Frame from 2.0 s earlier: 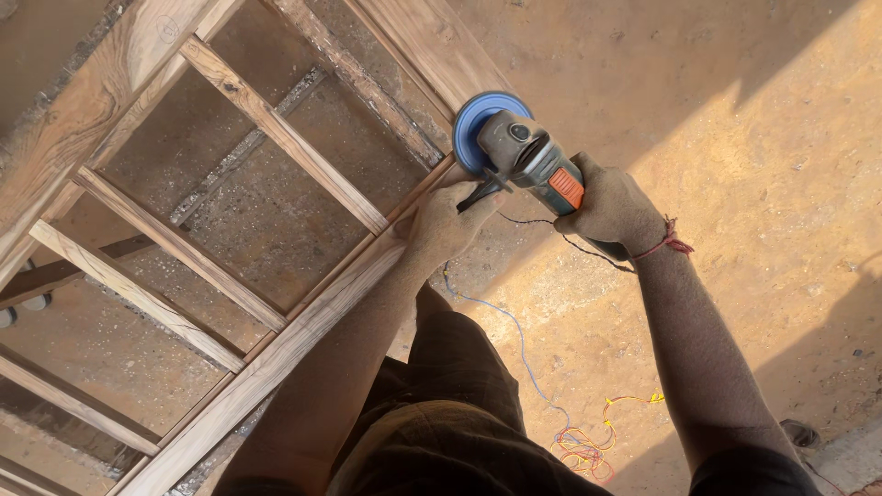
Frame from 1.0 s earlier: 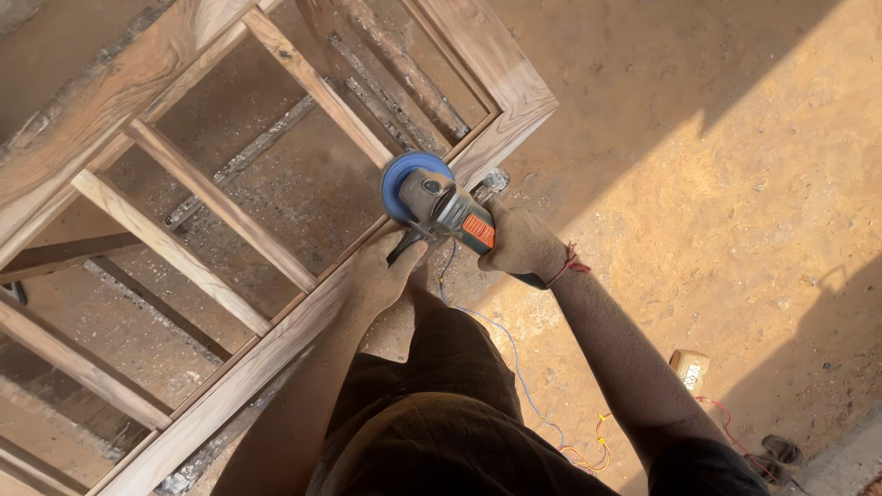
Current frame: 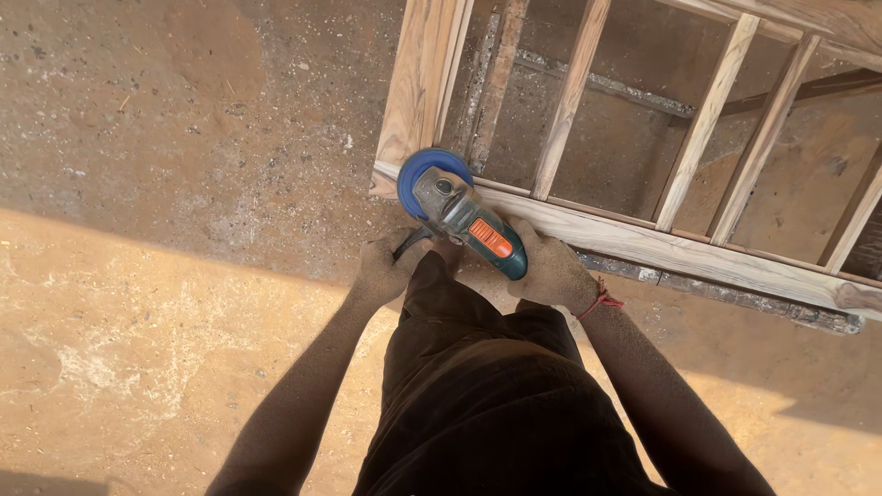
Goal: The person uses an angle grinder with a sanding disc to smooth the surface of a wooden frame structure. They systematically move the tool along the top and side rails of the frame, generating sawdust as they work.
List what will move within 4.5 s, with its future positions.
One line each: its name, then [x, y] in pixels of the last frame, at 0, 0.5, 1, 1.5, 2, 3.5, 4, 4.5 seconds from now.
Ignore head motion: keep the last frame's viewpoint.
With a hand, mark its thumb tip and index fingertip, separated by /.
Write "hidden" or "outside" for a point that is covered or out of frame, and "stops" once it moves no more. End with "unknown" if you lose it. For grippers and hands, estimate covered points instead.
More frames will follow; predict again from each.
angle grinder with blue sanding disc: [464, 218] [475, 224] [464, 224] [523, 258] [613, 305] [862, 332] [858, 307] [813, 297]
left hand: [428, 243]/[421, 237] [433, 255]/[427, 245] [426, 247]/[422, 245] [479, 280]/[478, 264] [576, 316]/[572, 301] [856, 314]/[822, 302] [851, 294]/[813, 285] [800, 286]/[768, 277]
right hand: [513, 288]/[511, 213] [520, 290]/[521, 220] [512, 293]/[516, 225] [557, 336]/[568, 275] [626, 375]/[644, 331] [813, 383]/[839, 361] [807, 363]/[826, 337] [776, 352]/[797, 327]

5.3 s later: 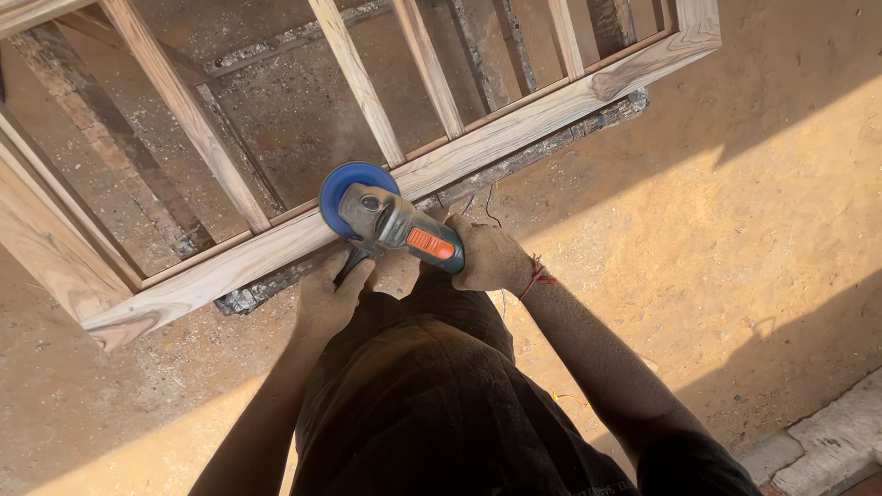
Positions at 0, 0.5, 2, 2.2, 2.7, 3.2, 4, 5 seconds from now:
angle grinder with blue sanding disc: [400, 227] [451, 225] [465, 159] [388, 200] [265, 260] [206, 188] outside [161, 164]
left hand: [367, 266]/[362, 255] [422, 265]/[421, 248] [436, 195]/[425, 193] [365, 243]/[357, 229] [256, 304]/[261, 290] [201, 241]/[209, 233] outside/[93, 9] [164, 224]/[169, 210]
right hand: [463, 283]/[447, 228] [509, 278]/[498, 226] [520, 217]/[507, 161] [463, 244]/[441, 180] [345, 266]/[313, 218] [288, 201]/[253, 147] [246, 13]/outside [258, 155]/[221, 123]

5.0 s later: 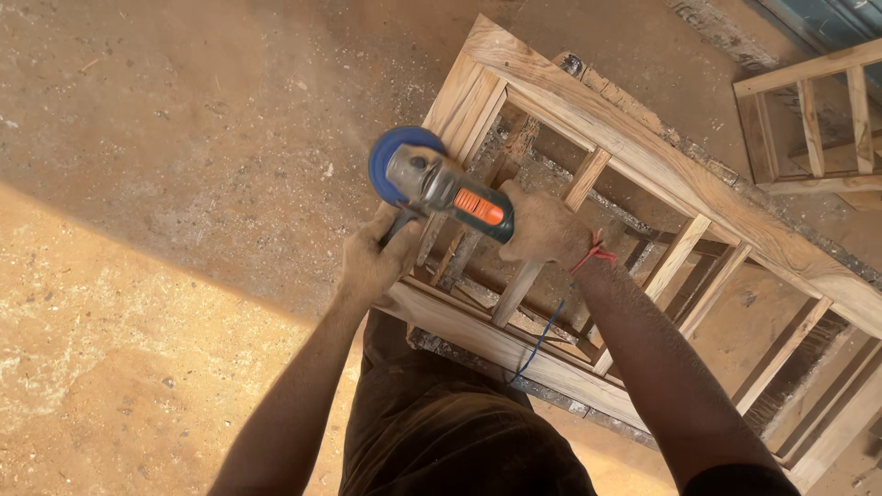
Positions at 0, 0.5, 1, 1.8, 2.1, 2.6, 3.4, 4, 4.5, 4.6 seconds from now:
angle grinder with blue sanding disc: [445, 190] [540, 82] [589, 116] [704, 193] [732, 208] [766, 239] [778, 258] [785, 239] [720, 344] [705, 363]
left hand: [413, 229]/[405, 210] [498, 93]/[485, 96] [556, 125]/[544, 124] [680, 192]/[658, 183] [719, 203]/[694, 195] [758, 227]/[737, 220] [779, 240]/[748, 232] [780, 222]/[755, 218] [735, 331]/[707, 318] [721, 348]/[695, 334]
right hand: [511, 255]/[502, 208] [562, 167]/[572, 105] [606, 206]/[618, 158] [687, 269]/[704, 239] [705, 281]/[720, 253] [733, 301]/[748, 276] [735, 305]/[745, 288] [743, 293]/[751, 274] [677, 389]/[689, 373] [665, 404]/[676, 390]

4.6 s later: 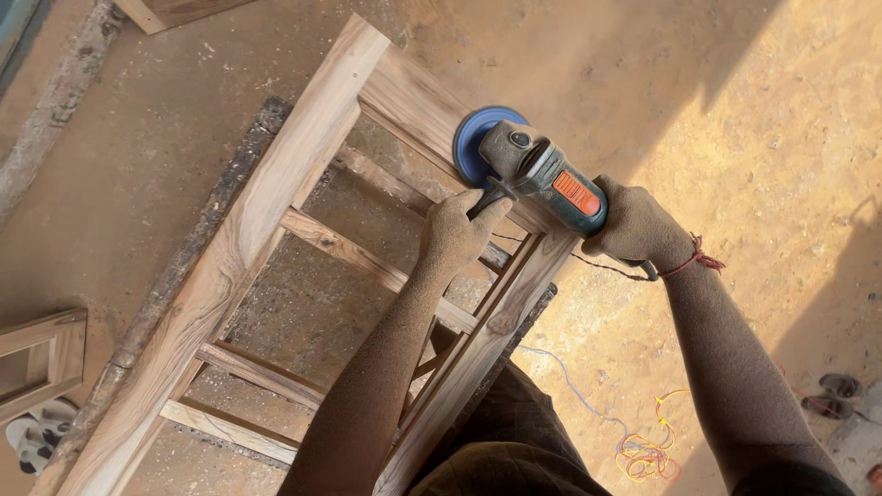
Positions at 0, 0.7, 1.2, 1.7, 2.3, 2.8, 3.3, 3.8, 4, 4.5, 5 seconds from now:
angle grinder with blue sanding disc: [547, 175] [619, 272] [340, 126] [487, 164] [600, 260] [631, 318] [492, 398] outside outside outside outside
left hand: [507, 200]/[493, 204] [584, 277]/[555, 277] [297, 162]/[289, 169] [442, 192]/[427, 198] [565, 287]/[546, 280] [603, 347]/[581, 335] [469, 444]/[455, 425] outside outside outside outside
right hand: [589, 250]/[589, 198] [615, 344]/[635, 296] [418, 219]/[418, 155] [529, 253]/[538, 192] [624, 336]/[629, 280] [647, 390]/[652, 339] [552, 450]/[533, 398] outside outside outside outside

